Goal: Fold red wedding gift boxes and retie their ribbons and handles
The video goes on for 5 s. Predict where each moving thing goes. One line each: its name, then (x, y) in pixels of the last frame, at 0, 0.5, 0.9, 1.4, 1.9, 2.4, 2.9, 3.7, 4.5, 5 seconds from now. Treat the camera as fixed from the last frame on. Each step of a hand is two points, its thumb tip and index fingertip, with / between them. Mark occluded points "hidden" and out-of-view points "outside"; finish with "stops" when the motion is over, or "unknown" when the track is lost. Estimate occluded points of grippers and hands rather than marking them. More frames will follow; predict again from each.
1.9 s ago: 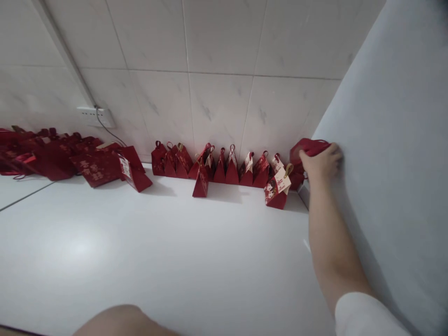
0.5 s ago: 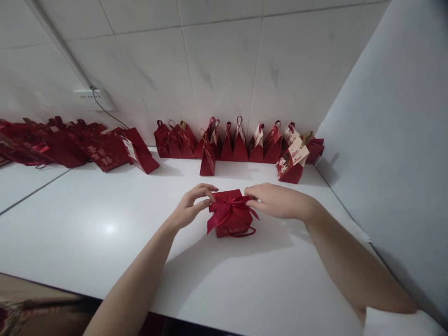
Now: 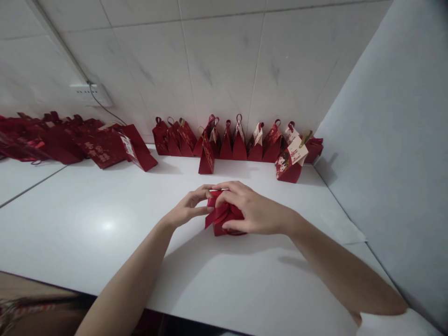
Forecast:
red gift box with ribbon bow and cord handle: (227, 213) (220, 209) (220, 216) (221, 217) (223, 218) (226, 219) (225, 219) (225, 218) (222, 226) (221, 224)
left hand: (214, 208)/(212, 207) (208, 194)/(216, 199) (216, 198)/(204, 208) (223, 209)/(203, 207) (224, 213)/(219, 212) (226, 214)/(223, 214) (227, 212)/(222, 213) (214, 201)/(214, 199) (215, 209)/(208, 213) (224, 213)/(208, 216)
right hand: (227, 224)/(219, 212) (220, 222)/(215, 226) (243, 227)/(237, 240) (237, 236)/(229, 233) (235, 213)/(237, 212) (230, 196)/(230, 193) (239, 222)/(256, 228) (244, 205)/(240, 206) (239, 218)/(239, 218) (235, 212)/(243, 220)

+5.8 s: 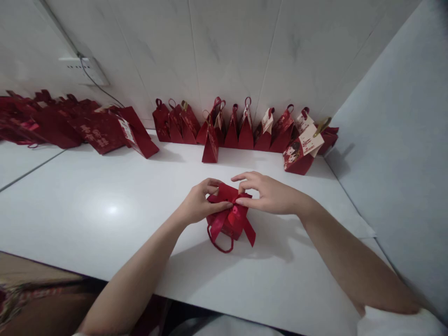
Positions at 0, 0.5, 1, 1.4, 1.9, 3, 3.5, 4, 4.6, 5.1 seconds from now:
red gift box with ribbon bow and cord handle: (228, 211) (227, 208) (228, 207) (227, 211) (226, 213) (223, 213) (225, 203) stops
left hand: (232, 204)/(226, 203) (232, 200)/(227, 200) (226, 190)/(224, 201) (230, 203)/(218, 206) (228, 205)/(209, 206) (226, 202)/(201, 206) (226, 192)/(204, 201) (226, 191)/(204, 200) (222, 186)/(204, 196) (221, 190)/(206, 190)
right hand: (239, 201)/(245, 204) (241, 191)/(249, 198) (239, 191)/(250, 197) (238, 189)/(240, 201) (235, 187)/(233, 199) (232, 192)/(232, 200) (231, 183)/(232, 170) (228, 181)/(231, 181) (224, 183)/(227, 176) (222, 197)/(227, 171)

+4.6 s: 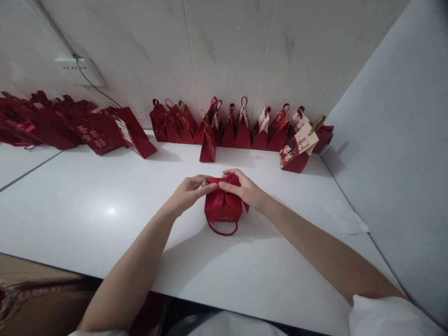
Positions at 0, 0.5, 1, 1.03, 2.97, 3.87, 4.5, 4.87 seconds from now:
red gift box with ribbon bow and cord handle: (223, 200) (222, 201) (217, 196) (217, 196) (223, 185) (217, 184) (223, 179) (227, 173)
left hand: (217, 185)/(200, 195) (217, 189)/(202, 189) (211, 178)/(203, 179) (213, 180)/(205, 176) (216, 207)/(216, 177) (214, 198)/(207, 163) (214, 191)/(214, 173) (215, 186)/(214, 175)
right hand: (220, 182)/(223, 175) (218, 196)/(224, 170) (240, 199)/(230, 175) (240, 196)/(231, 175) (242, 173)/(244, 154) (228, 199)/(232, 165) (233, 198)/(225, 174) (241, 178)/(228, 173)

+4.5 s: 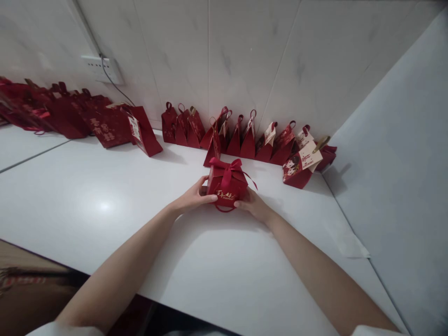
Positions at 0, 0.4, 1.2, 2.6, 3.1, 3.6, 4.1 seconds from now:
left hand: (217, 195)/(218, 177) (219, 190)/(218, 179) (214, 184)/(214, 189) (209, 177)/(221, 180) stops
right hand: (236, 204)/(229, 179) (245, 185)/(232, 179) (243, 185)/(233, 180) (234, 192)/(238, 170) stops

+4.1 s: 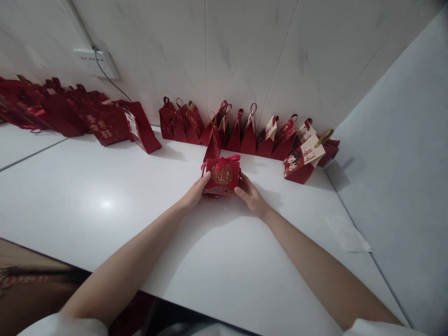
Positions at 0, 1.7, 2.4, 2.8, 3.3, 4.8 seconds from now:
right hand: (235, 187)/(235, 168) (230, 197)/(236, 168) (234, 192)/(241, 170) (234, 193)/(240, 170) (232, 190)/(243, 168) (245, 181)/(238, 170)

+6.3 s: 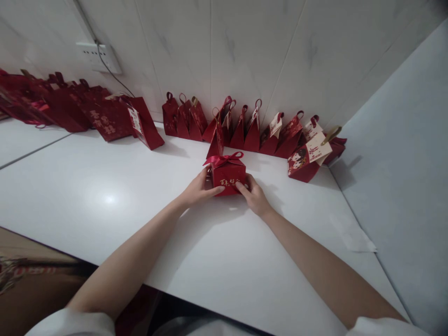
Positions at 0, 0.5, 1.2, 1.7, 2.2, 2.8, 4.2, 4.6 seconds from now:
red gift box with ribbon bow and cord handle: (228, 175) (231, 172) (229, 173) (231, 175) (227, 165) (230, 165) (233, 179) (231, 176)
left hand: (224, 188)/(220, 164) (219, 183)/(215, 173) (222, 193)/(216, 172) (225, 199)/(223, 181) (214, 173)/(220, 174) (223, 181)/(220, 180) (225, 186)/(229, 172) (214, 170)/(224, 176)
right hand: (237, 182)/(237, 173) (246, 178)/(251, 166) (239, 190)/(241, 168) (239, 185)/(241, 169) (241, 182)/(242, 165) (243, 180)/(244, 166) (245, 183)/(243, 164) (243, 179)/(239, 166)

